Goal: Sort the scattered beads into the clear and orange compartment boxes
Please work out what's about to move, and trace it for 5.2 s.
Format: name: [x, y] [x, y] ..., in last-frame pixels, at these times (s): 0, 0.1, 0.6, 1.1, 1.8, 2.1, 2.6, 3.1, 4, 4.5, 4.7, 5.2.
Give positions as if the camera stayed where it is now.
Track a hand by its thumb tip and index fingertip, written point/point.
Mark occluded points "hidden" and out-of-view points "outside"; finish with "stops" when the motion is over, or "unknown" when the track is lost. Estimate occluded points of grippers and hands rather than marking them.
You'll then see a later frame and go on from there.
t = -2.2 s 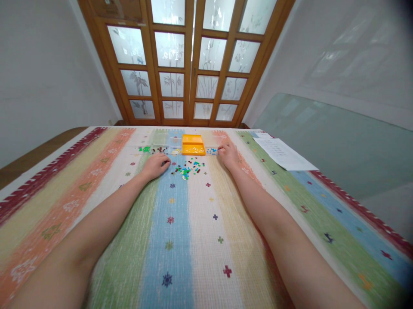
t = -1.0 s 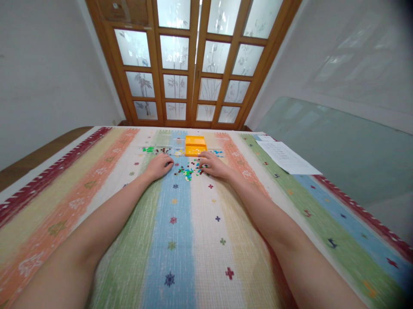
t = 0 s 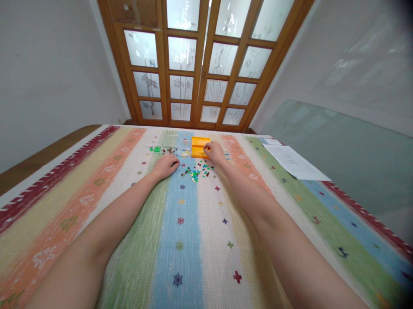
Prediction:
small white bead: hidden hidden hidden [201, 169] [202, 165] [207, 151] [205, 149] hidden hidden hidden hidden hidden
small green bead: hidden hidden hidden hidden hidden hidden hidden [182, 172] [168, 151] [164, 148] [164, 147] hidden
left hand: [178, 164]/[179, 166] [178, 164]/[179, 166] [178, 164]/[179, 166] [178, 164]/[179, 166] [178, 164]/[178, 167] [178, 164]/[179, 166] [182, 169]/[183, 170] [180, 176]/[182, 174] [168, 152]/[168, 152] [165, 148]/[164, 148] [165, 147]/[165, 148] [184, 163]/[185, 163]
right hand: [206, 149]/[204, 149] [206, 149]/[205, 149] [204, 159]/[203, 161] [202, 169]/[200, 170] [204, 165]/[203, 166] [209, 151]/[207, 152] [208, 150]/[206, 150] [210, 166]/[209, 168] [208, 167]/[207, 171] stops

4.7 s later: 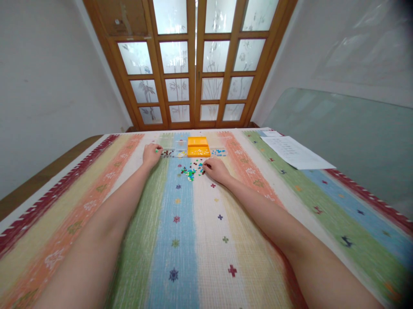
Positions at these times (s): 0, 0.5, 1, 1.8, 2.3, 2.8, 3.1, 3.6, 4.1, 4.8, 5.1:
small green bead: hidden hidden [185, 168] [182, 168] [178, 161] [152, 152] [152, 152] hidden hidden hidden hidden
small blue bead: hidden hidden hidden hidden hidden hidden hidden hidden [202, 165] [222, 150] hidden
left hand: [162, 150]/[162, 151] [181, 164]/[182, 164] [186, 168]/[186, 168] [181, 169]/[182, 170] [177, 164]/[178, 164] [152, 152]/[152, 152] [151, 152]/[151, 152] [155, 152]/[156, 153] [171, 157]/[172, 158] stops
right hand: [204, 166]/[204, 169] [204, 166]/[204, 170] [204, 166]/[204, 170] [204, 166]/[204, 169] [204, 166]/[204, 170] [204, 166]/[204, 169] [205, 165]/[203, 166] [203, 167]/[200, 165] [203, 165]/[202, 166] [222, 149]/[222, 148] [224, 148]/[223, 147]

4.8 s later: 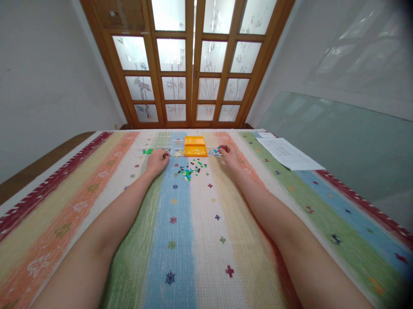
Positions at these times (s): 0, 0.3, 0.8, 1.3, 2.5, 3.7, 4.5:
small blue bead: hidden hidden hidden [196, 166] [221, 149] hidden hidden
small dark brown bead: hidden hidden hidden hidden [181, 165] [166, 151] [158, 149]
left hand: [168, 157]/[169, 158] [168, 157]/[169, 158] [168, 158]/[169, 158] [168, 158]/[169, 159] [180, 166]/[182, 167] [166, 152]/[165, 151] [159, 148]/[158, 148]
right hand: [219, 149]/[219, 148] [221, 148]/[220, 147] [204, 159]/[201, 160] [199, 166]/[195, 167] [222, 148]/[222, 148] [218, 151]/[217, 152] [217, 152]/[216, 153]

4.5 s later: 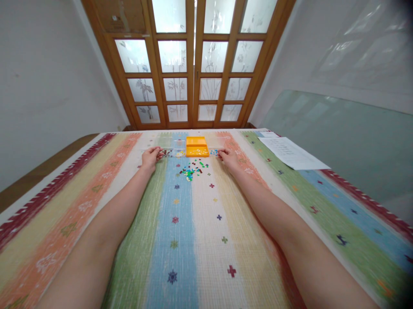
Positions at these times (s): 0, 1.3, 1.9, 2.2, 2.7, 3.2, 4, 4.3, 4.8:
small pale yellow bead: hidden [186, 170] [179, 154] hidden hidden hidden hidden hidden hidden
small dark brown bead: hidden hidden hidden hidden [187, 169] [177, 155] [169, 155] [169, 154] [166, 151]
left hand: [160, 149]/[160, 149] [186, 170]/[185, 172] [180, 156]/[179, 156] [183, 165]/[184, 165] [187, 171]/[187, 173] [178, 156]/[177, 156] [169, 160]/[169, 160] [169, 160]/[170, 161] [166, 151]/[166, 151]
right hand: [219, 152]/[218, 153] [218, 153]/[216, 154] [218, 154]/[217, 154] [218, 154]/[216, 154] [217, 154]/[216, 154] [217, 154]/[216, 154] [217, 154]/[216, 155] [217, 154]/[215, 154] [200, 165]/[197, 166]

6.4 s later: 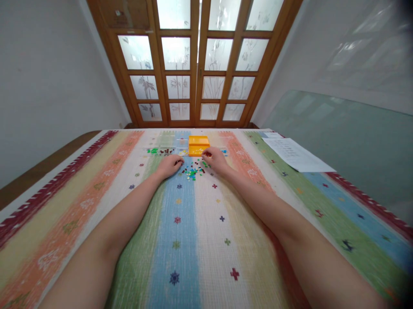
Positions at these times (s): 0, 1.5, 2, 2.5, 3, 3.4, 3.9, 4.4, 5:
small white bead: hidden [189, 172] [204, 156] [207, 152] hidden hidden hidden hidden hidden
small dark brown bead: hidden hidden [186, 171] [182, 164] [173, 157] [166, 153] hidden hidden hidden
left hand: [181, 163]/[185, 164] [183, 173]/[183, 172] [184, 172]/[185, 172] [182, 166]/[182, 166] [174, 159]/[172, 157] [166, 156]/[166, 154] [168, 157]/[171, 154] [171, 155]/[174, 149] [171, 157]/[173, 149]
right hand: [203, 156]/[202, 157] [190, 174]/[188, 174] [204, 156]/[203, 156] [209, 152]/[208, 149] [211, 152]/[208, 150] [210, 152]/[208, 152] [210, 154]/[207, 153] [208, 154]/[205, 154] [207, 155]/[204, 156]

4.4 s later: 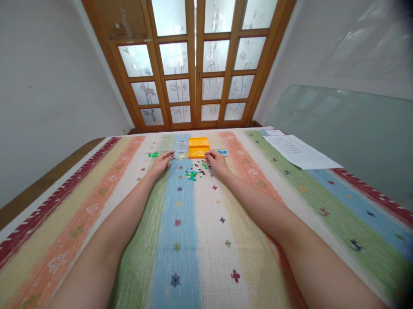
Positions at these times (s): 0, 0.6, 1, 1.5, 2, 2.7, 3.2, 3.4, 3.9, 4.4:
small green bead: hidden hidden hidden [185, 171] [158, 155] [145, 154] hidden hidden hidden hidden
small dark brown bead: hidden hidden hidden hidden hidden hidden hidden [187, 171] [180, 165] [169, 157]
left hand: [171, 158]/[174, 152] [171, 160]/[173, 153] [183, 172]/[186, 171] [184, 171]/[186, 172] [159, 156]/[159, 155] [144, 154]/[145, 155] [183, 171]/[186, 170] [186, 173]/[190, 174] [179, 167]/[180, 166] [169, 158]/[171, 158]
right hand: [208, 156]/[205, 156] [207, 157]/[203, 158] [197, 167]/[194, 167] [197, 167]/[194, 168] [196, 168]/[192, 169] [196, 169]/[192, 170] [197, 168]/[193, 168] [197, 168]/[193, 169] [196, 173]/[192, 173] [191, 182]/[188, 181]

